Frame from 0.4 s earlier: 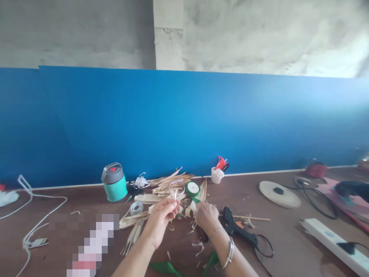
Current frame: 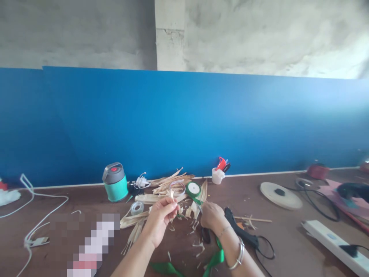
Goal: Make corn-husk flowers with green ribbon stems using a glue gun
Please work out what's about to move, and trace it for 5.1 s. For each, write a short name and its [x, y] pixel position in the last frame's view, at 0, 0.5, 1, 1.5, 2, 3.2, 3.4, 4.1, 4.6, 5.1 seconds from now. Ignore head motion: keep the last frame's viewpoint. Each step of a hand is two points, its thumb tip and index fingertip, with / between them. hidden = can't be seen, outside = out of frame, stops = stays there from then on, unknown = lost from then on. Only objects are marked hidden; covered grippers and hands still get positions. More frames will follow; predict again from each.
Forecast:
left hand: [179, 204]/[176, 207] [178, 201]/[178, 202] [178, 205]/[180, 207] [178, 201]/[177, 202] [167, 195]/[170, 196] [170, 200]/[172, 199] [171, 200]/[173, 200] [169, 200]/[169, 199] [170, 199]/[170, 199] [171, 199]/[169, 203]
right hand: [207, 218]/[202, 215] [181, 202]/[178, 201] [178, 203]/[176, 203] [181, 204]/[177, 203] [178, 205]/[172, 205] [181, 208]/[175, 210] [180, 209]/[178, 212] [174, 208]/[172, 216] [173, 207]/[171, 212] [179, 199]/[176, 201]

